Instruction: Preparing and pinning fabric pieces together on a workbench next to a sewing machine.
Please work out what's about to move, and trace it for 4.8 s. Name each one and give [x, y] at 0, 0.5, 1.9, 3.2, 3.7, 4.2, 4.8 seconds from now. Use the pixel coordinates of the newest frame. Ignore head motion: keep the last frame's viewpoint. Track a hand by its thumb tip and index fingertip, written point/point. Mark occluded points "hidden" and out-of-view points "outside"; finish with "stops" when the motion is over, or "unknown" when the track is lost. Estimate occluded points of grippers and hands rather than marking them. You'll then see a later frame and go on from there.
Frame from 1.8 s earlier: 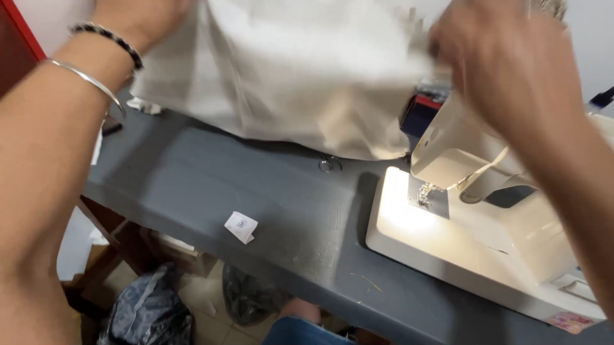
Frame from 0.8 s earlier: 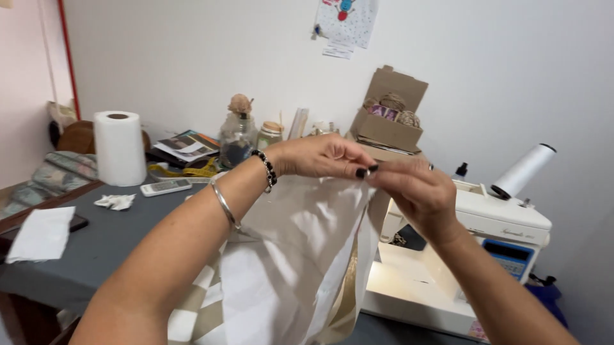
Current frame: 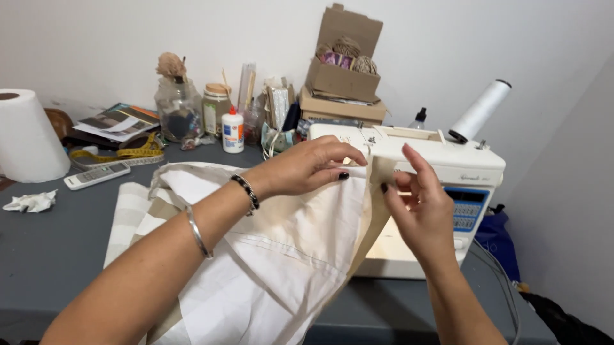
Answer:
white and beige striped lined fabric: [269, 254] [280, 254] [272, 264] [240, 255] [196, 157] [161, 203] outside
left hand: [349, 174]/[363, 162] [337, 180]/[340, 173] [362, 185]/[356, 182] [290, 100]/[286, 99] unknown
right hand: [390, 191]/[418, 147] [399, 199]/[415, 174] [358, 197]/[367, 183] [333, 216]/[337, 179] [339, 80]/[336, 63] [437, 177]/[418, 153] [432, 343]/[432, 335]

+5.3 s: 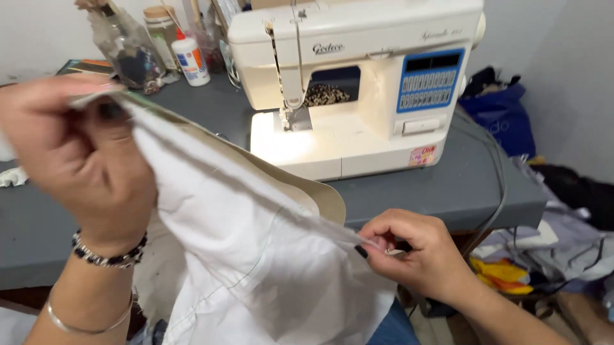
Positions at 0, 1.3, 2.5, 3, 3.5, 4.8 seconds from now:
white and beige striped lined fabric: [254, 254] [253, 249] [282, 246] [302, 242] [257, 197] [282, 234]
left hand: [101, 99]/[100, 90] [131, 109]/[130, 103] [109, 128]/[120, 128] [204, 142]/[197, 143] [143, 34]/[147, 15] [239, 135]/[243, 135]
right hand: [366, 246]/[362, 242] [350, 281]/[338, 269] [370, 225]/[360, 232] [381, 163]/[360, 169] [452, 161]/[459, 163] [413, 224]/[411, 217]

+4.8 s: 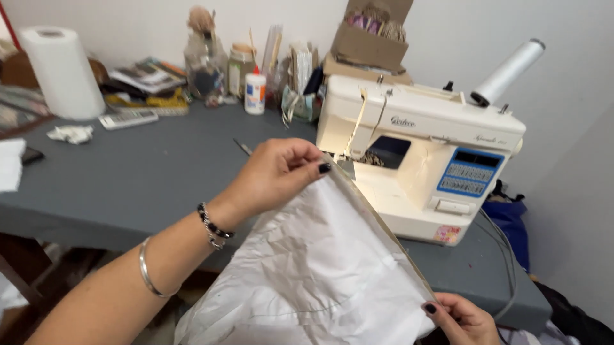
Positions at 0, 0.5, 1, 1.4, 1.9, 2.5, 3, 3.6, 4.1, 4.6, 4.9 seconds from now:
white and beige striped lined fabric: [312, 273] outside [338, 331] [341, 331] [345, 326] [346, 326] [346, 312] [352, 303] [348, 311] [339, 310] [337, 307]
left hand: [326, 172]/[329, 174] [403, 270]/[404, 271] [380, 266]/[388, 260] [376, 266]/[383, 260] [386, 257]/[391, 260] [384, 252]/[393, 253] [366, 243]/[371, 238] [355, 232]/[360, 228] [351, 238]/[354, 233] [344, 224]/[349, 220] [345, 220]/[345, 221]
right hand: [428, 306]/[425, 298] [407, 298]/[418, 268] [411, 267]/[409, 264] [412, 266]/[412, 267] [408, 268]/[412, 264] [400, 267]/[407, 258] [398, 272]/[396, 270] [398, 295]/[400, 294] [400, 285]/[404, 283] [398, 286]/[397, 277] [402, 283]/[398, 277]

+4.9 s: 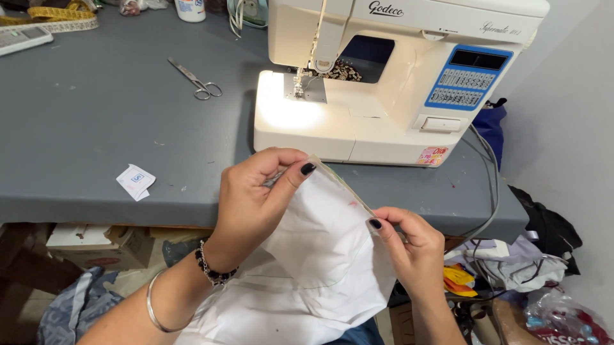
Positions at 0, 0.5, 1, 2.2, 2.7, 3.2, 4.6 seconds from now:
white and beige striped lined fabric: [307, 264] [296, 257] [297, 261] [316, 247] [309, 251] [307, 280] [313, 239]
left hand: [306, 165]/[308, 164] [298, 158]/[300, 156] [300, 161]/[304, 160] [326, 156]/[329, 154] [323, 160]/[325, 161] [341, 194]/[347, 201] [306, 159]/[310, 160]
right hand: [380, 223]/[376, 215] [362, 222]/[367, 212] [365, 223]/[365, 217] [463, 181]/[466, 182] [359, 206]/[356, 200] [355, 204]/[358, 203] [384, 203]/[376, 182]

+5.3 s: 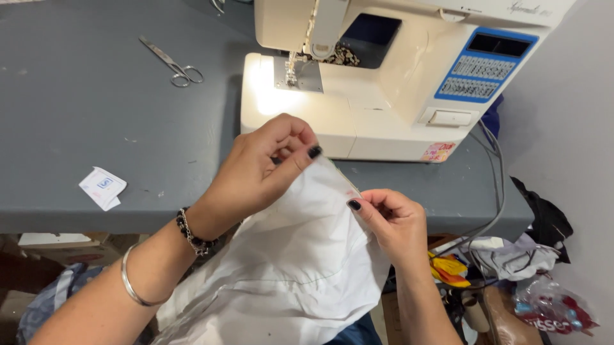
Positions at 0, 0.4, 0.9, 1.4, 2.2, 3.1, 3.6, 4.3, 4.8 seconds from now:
white and beige striped lined fabric: [293, 259] [292, 262] [295, 261] [291, 261] [289, 269] [246, 281] [109, 143] [204, 163] [200, 142]
red-headed sewing pin: hidden hidden hidden hidden [347, 207] hidden hidden [284, 133] [278, 115]
left hand: [316, 151]/[313, 151] [333, 181]/[339, 168] [327, 172]/[336, 166] [326, 179]/[332, 179] [342, 200]/[341, 207] [171, 208]/[182, 177] outside [280, 81]/[275, 88] [275, 71]/[243, 70]
right hand: [355, 203]/[357, 201] [353, 203]/[358, 205] [388, 196]/[378, 183] [358, 212]/[356, 210] [350, 215]/[350, 217] [315, 265]/[305, 258] [213, 163]/[239, 175] [310, 152]/[308, 155] [305, 90]/[294, 83]

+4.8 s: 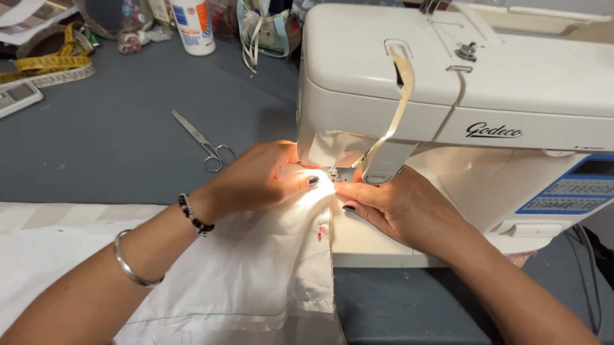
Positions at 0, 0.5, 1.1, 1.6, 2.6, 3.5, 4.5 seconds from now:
white and beige striped lined fabric: [230, 278] [227, 282] [244, 284] [255, 290] [246, 289] [237, 290] [242, 288]
red-headed sewing pin: [319, 234] [318, 245] [324, 253] [324, 251] [326, 236] stops
left hand: [315, 178]/[278, 178] [302, 185]/[293, 184] [317, 191]/[307, 195] [301, 184]/[306, 208] [298, 194]/[310, 209] [284, 199]/[304, 216] [314, 197]/[311, 210]
right hand: [352, 204]/[338, 194] [343, 250]/[335, 234] [333, 301]/[317, 291] [329, 293]/[317, 285] [331, 271]/[322, 264] [356, 165]/[384, 174] [385, 163]/[409, 172]

